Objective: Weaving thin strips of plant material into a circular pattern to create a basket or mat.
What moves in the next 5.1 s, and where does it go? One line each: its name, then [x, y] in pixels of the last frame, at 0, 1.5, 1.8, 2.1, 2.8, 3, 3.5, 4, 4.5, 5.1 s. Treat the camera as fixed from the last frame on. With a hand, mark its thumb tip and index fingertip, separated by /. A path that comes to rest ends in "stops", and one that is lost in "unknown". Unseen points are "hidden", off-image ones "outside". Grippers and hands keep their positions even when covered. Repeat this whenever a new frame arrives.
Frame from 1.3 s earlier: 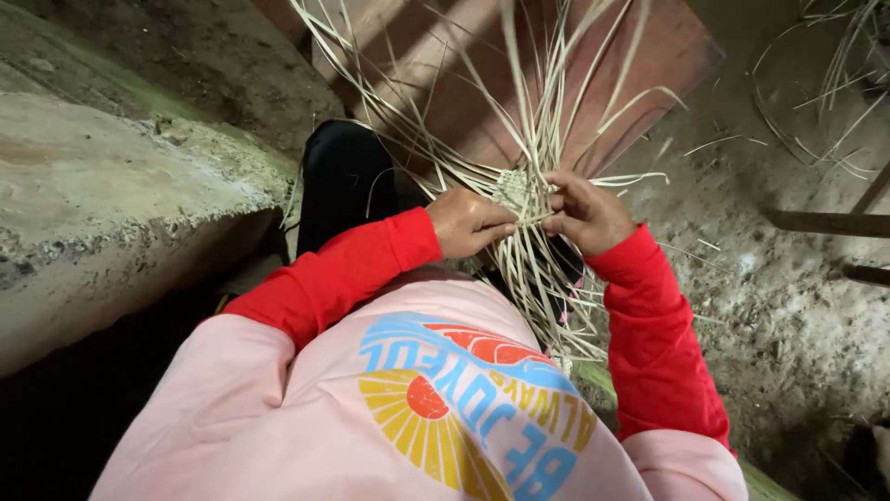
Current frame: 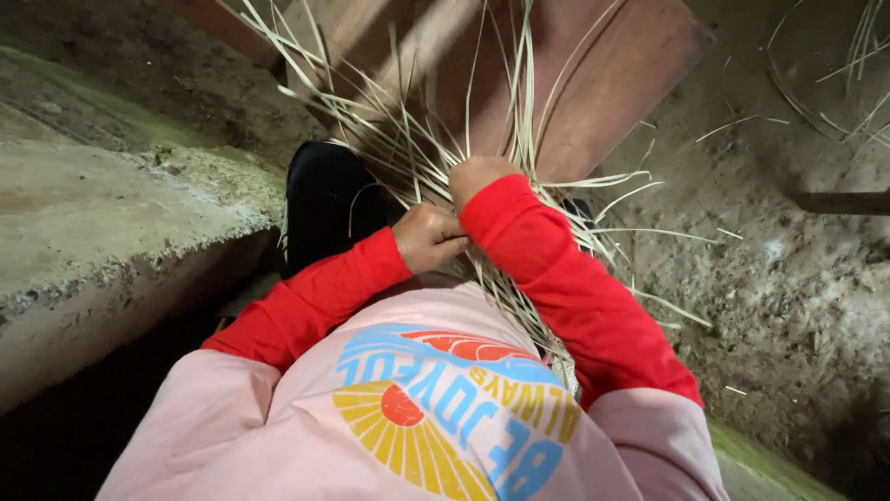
left hand: [472, 245]/[471, 246] [470, 232]/[480, 226] stops
right hand: [472, 202]/[476, 194] [531, 198]/[541, 184] [528, 199]/[539, 188] [529, 198]/[539, 186] [532, 198]/[542, 191] [531, 196]/[542, 190] [528, 203]/[538, 194] [521, 209]/[536, 192] [529, 205]/[537, 191] [570, 199]/[570, 186]

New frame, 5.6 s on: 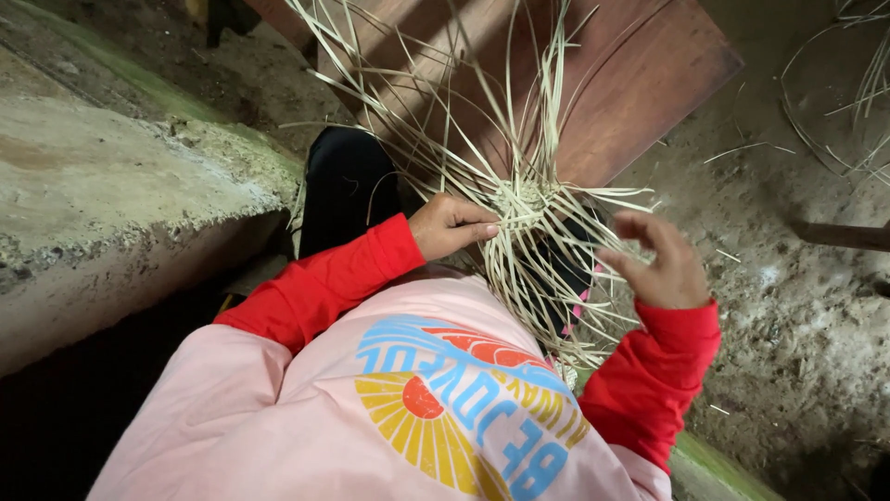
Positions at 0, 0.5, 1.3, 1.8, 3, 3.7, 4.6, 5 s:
left hand: [492, 233]/[501, 226] [490, 235]/[498, 228] [491, 234]/[500, 229] [492, 232]/[501, 227] [491, 212]/[492, 211] [516, 205]/[511, 205] [512, 243]/[502, 235] [506, 250]/[497, 239]
right hand: [600, 255]/[617, 220] [559, 203]/[582, 192] [549, 213]/[573, 202] [544, 217]/[566, 212] [562, 218]/[571, 217] [551, 217]/[564, 217] [570, 195]/[581, 187] [563, 202]/[579, 181]

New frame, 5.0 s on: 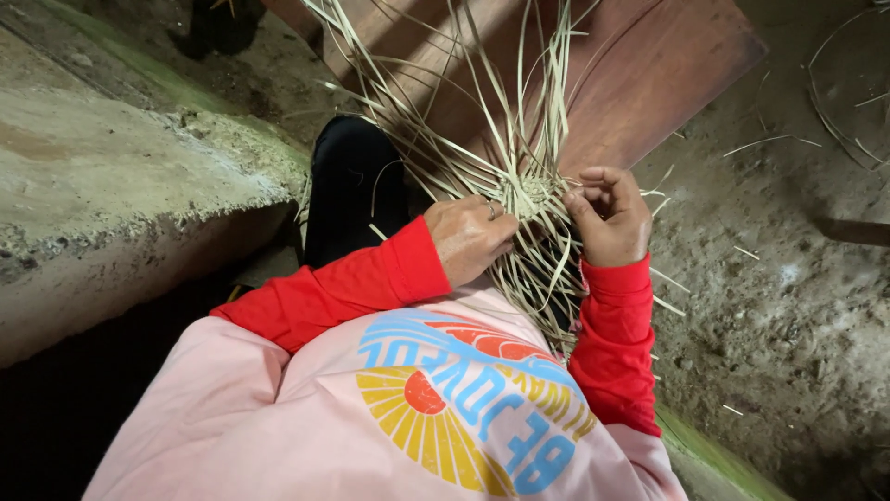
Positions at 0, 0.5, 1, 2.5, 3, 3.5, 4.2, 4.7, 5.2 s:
left hand: [510, 244]/[501, 232] [508, 247]/[502, 237] [503, 232]/[493, 222] [500, 174]/[525, 159] [409, 54]/[423, 50] [484, 166]/[511, 168] [528, 185]/[539, 195] [521, 198]/[523, 205] [513, 189]/[527, 206]
right hand: [569, 197]/[587, 176] [561, 203]/[584, 163] [557, 210]/[580, 168] [561, 215]/[579, 175] [565, 220]/[571, 179] [560, 210]/[575, 176] stops

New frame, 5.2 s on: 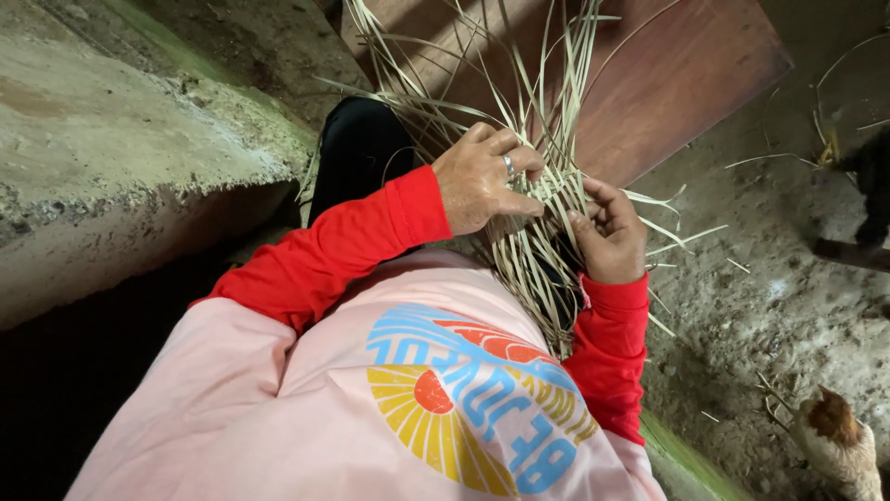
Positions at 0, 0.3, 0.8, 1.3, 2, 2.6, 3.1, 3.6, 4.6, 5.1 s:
woven straw piece with long loose strips: [552, 188] [556, 190] [557, 187] [541, 181] [534, 189] [533, 191] [535, 188] [537, 189] [548, 191] [547, 190]
left hand: [533, 188]/[545, 206] [541, 167]/[561, 173] [552, 176]/[550, 167] [532, 186]/[524, 179] [522, 219]/[512, 218] [514, 216]/[514, 214] [527, 218]/[523, 219] [525, 234]/[523, 231] [526, 221]/[523, 221] [535, 218]/[536, 214]
right hand: [570, 213]/[588, 179] [568, 215]/[585, 180] [576, 203]/[603, 174] [559, 195]/[551, 163] [550, 207]/[539, 162] [552, 200]/[558, 186] [544, 202]/[554, 192] [543, 206]/[542, 208] [525, 254]/[528, 250] [542, 234]/[534, 245]

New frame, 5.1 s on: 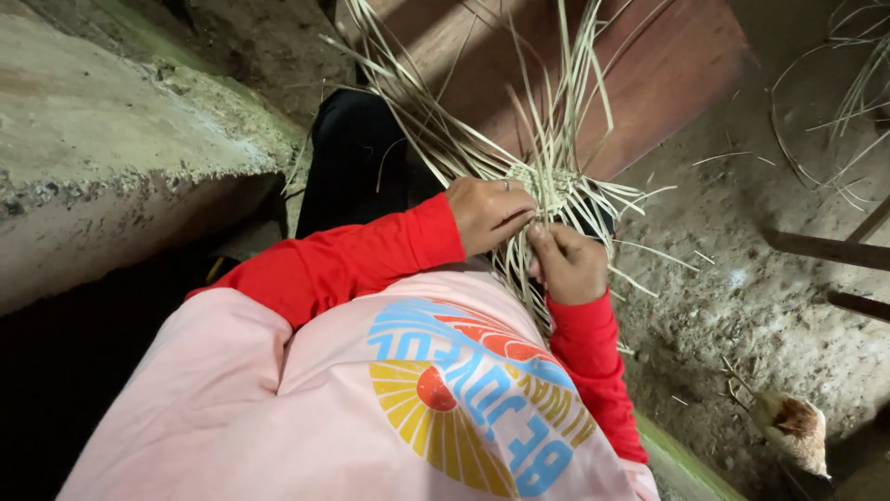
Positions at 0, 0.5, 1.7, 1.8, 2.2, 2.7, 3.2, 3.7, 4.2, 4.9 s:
right hand: [536, 233]/[528, 244] [534, 237]/[530, 235] [518, 225]/[528, 203] [517, 218]/[523, 209] [515, 219]/[521, 210] [512, 234]/[528, 229] [534, 219]/[545, 208] [536, 213]/[542, 206] [528, 215]/[537, 203] [534, 229]/[542, 198]

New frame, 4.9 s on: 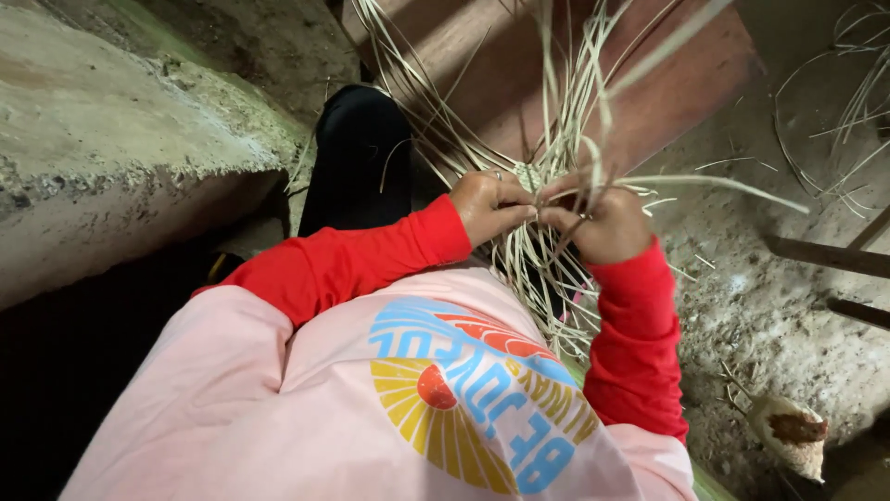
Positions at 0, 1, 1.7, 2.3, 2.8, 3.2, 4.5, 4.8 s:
left hand: [531, 216]/[533, 208] [525, 217]/[528, 209] [522, 212]/[523, 210] [537, 215]/[527, 211] [531, 218]/[533, 208] [536, 216]/[532, 211] [523, 217]/[521, 217] [520, 227]/[518, 223]
right hand: [537, 227]/[547, 196] [529, 207]/[536, 201] [565, 230]/[558, 205] [555, 220]/[561, 220] [543, 213]/[556, 204] [538, 207]/[553, 200] [535, 232]/[538, 240] [517, 254]/[533, 218]

